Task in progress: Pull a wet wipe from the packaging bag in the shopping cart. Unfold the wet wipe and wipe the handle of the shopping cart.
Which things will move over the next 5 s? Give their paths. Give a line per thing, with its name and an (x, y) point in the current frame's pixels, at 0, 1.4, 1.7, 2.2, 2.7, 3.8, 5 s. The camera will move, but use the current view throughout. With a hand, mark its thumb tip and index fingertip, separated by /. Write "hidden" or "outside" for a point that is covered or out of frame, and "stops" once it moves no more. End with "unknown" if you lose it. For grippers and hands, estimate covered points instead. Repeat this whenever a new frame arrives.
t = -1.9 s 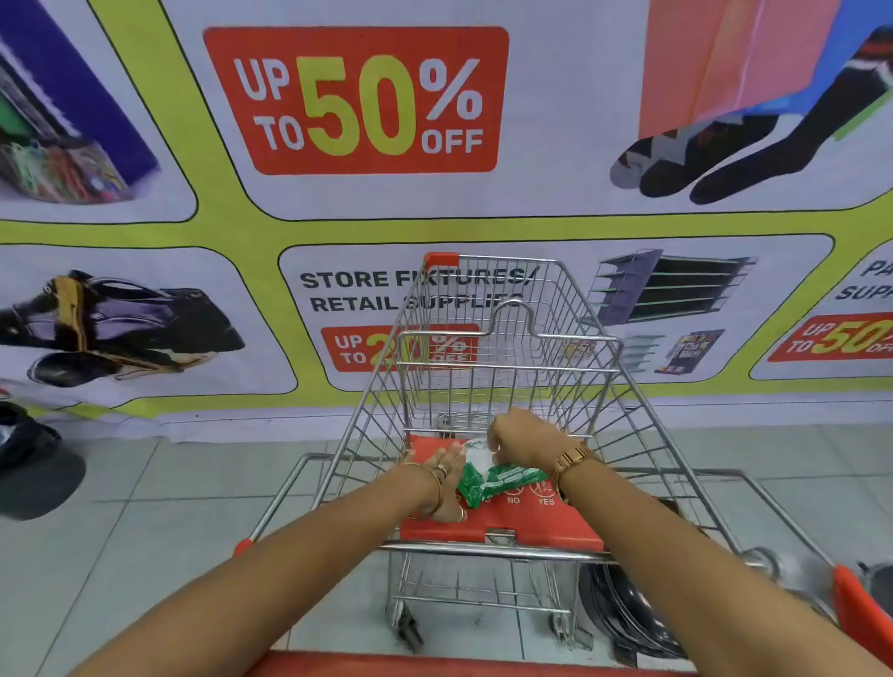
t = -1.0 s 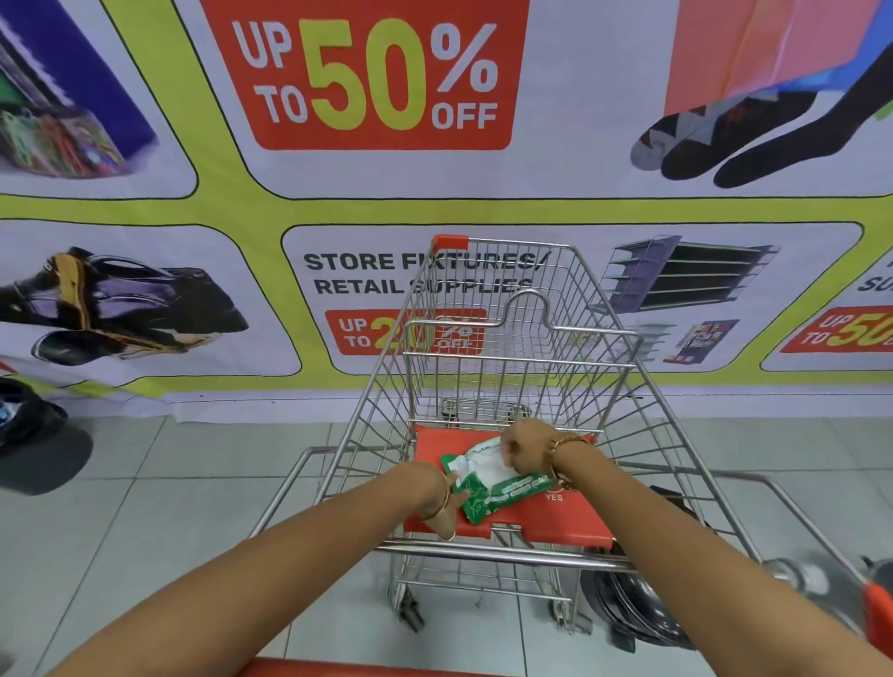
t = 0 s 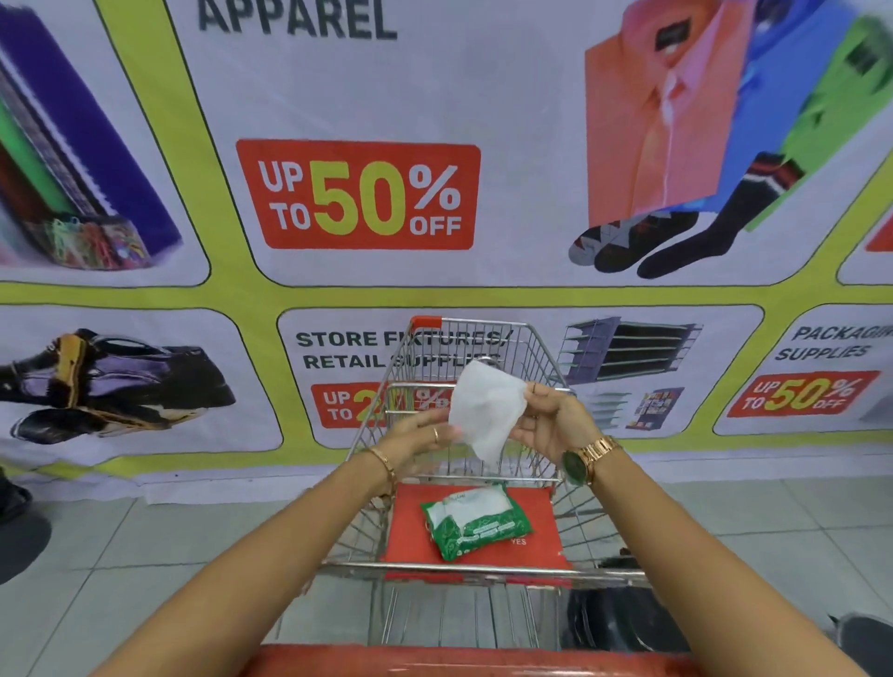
white wet wipe: (487, 408) (436, 420) (455, 441) (471, 529) outside outside (513, 675)
left hand: (460, 434)/(458, 419) (435, 401)/(431, 402) (432, 421)/(429, 416) (367, 498)/(389, 490) (401, 626)/(399, 605) (361, 574)/(353, 532) (345, 567)/(325, 496)
right hand: (519, 400)/(514, 394) (446, 454)/(444, 446) (480, 463)/(490, 466) (598, 526)/(631, 530) (655, 674)/outside (396, 653)/outside (403, 639)/(419, 676)

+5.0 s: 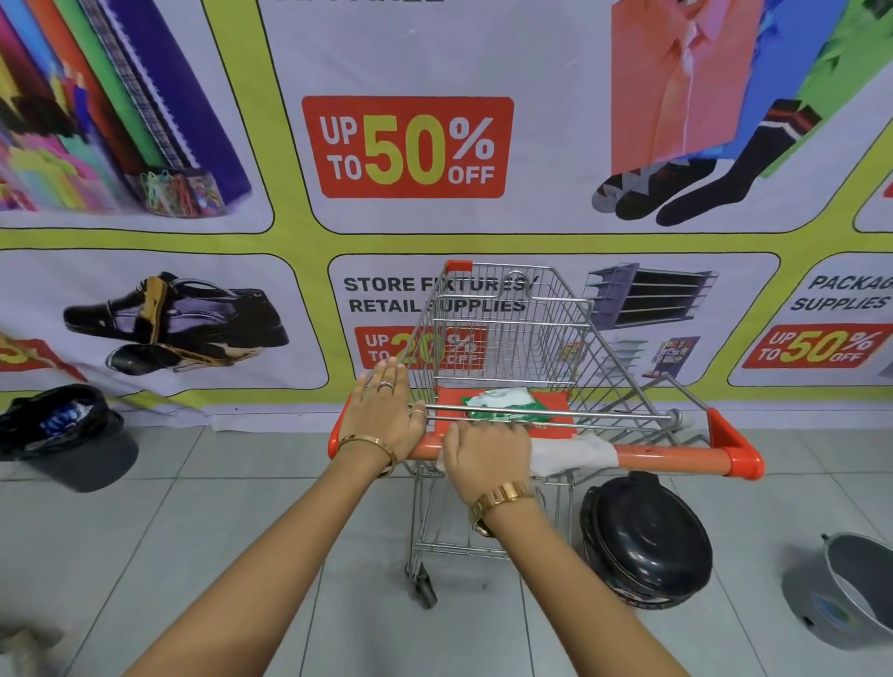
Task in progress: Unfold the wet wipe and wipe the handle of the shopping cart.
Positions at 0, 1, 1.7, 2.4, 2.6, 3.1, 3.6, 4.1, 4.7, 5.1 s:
white wet wipe: (537, 454) (607, 454) (558, 454) (603, 456) (694, 457) (687, 457) (638, 453) (589, 451) (585, 457) (679, 460)
left hand: (418, 395)/(400, 354) (423, 395)/(407, 356) (424, 400)/(409, 360) (422, 404)/(407, 364) (428, 406)/(412, 367) (426, 405)/(410, 365) (423, 402)/(408, 363) (424, 404)/(409, 365) (425, 404)/(408, 370) (426, 402)/(406, 373)
right hand: (462, 429)/(471, 460) (511, 423)/(515, 451) (469, 432)/(476, 464) (537, 431)/(533, 449) (604, 432)/(599, 450) (609, 429)/(606, 436) (586, 433)/(575, 446) (525, 441)/(514, 432) (518, 443)/(510, 434) (613, 452)/(605, 443)

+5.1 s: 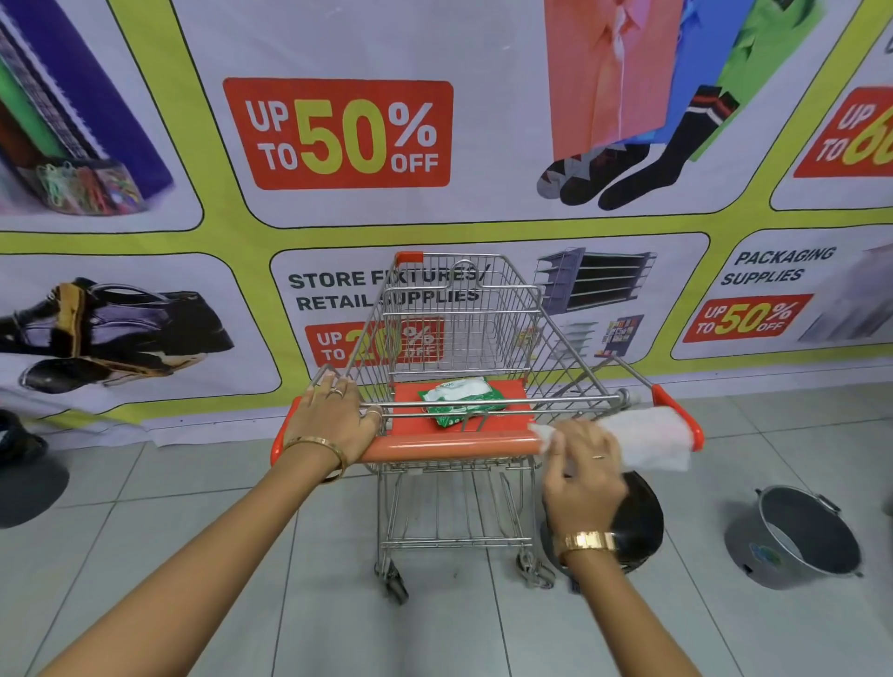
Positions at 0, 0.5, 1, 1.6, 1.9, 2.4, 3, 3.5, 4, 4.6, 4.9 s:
white wet wipe: (625, 438) (650, 434) (615, 442) (604, 447) (570, 448) (577, 445) (553, 450) (526, 453) (672, 444) (508, 449) (584, 446)
left hand: (375, 401)/(353, 371) (373, 403)/(351, 369) (374, 408)/(351, 374) (377, 409)/(350, 376) (374, 409)/(349, 376) (378, 409)/(353, 379) (377, 411)/(353, 379) (383, 411)/(362, 380) (383, 410)/(365, 380) (380, 407)/(368, 375) (386, 410)/(376, 371)
right hand: (563, 436)/(556, 427) (590, 432)/(581, 430) (556, 431)/(547, 428) (540, 425)/(533, 427) (514, 427)/(508, 427) (515, 429)/(508, 428) (479, 443)/(474, 440) (454, 438)/(451, 454) (606, 429)/(597, 438) (430, 439)/(430, 451) (522, 426)/(521, 446)

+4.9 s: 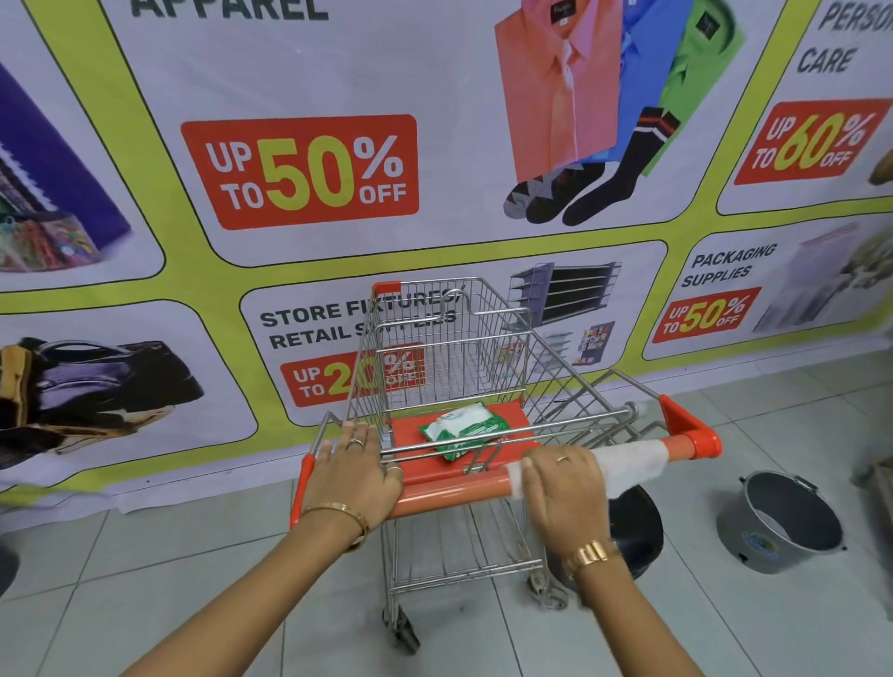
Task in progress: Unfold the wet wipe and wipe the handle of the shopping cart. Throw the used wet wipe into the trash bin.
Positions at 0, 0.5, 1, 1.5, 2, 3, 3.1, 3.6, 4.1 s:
white wet wipe: (601, 468) (520, 452) (796, 481) outside (803, 517) (645, 469) (634, 469) (644, 473) hidden
left hand: (393, 453)/(375, 412) (412, 448)/(408, 396) (668, 491)/(690, 505) (767, 535)/(786, 541) (705, 497)/(722, 495) (625, 467)/(614, 470) (627, 466)/(608, 469) (639, 453)/(616, 438) (709, 477)/(697, 427)
right hand: (536, 454)/(536, 474) (519, 424)/(506, 449) (873, 423)/(827, 412) outside (876, 494)/(847, 485) (678, 470)/(673, 479) (670, 470)/(665, 483) (681, 443)/(673, 456) (758, 455)/(777, 411)

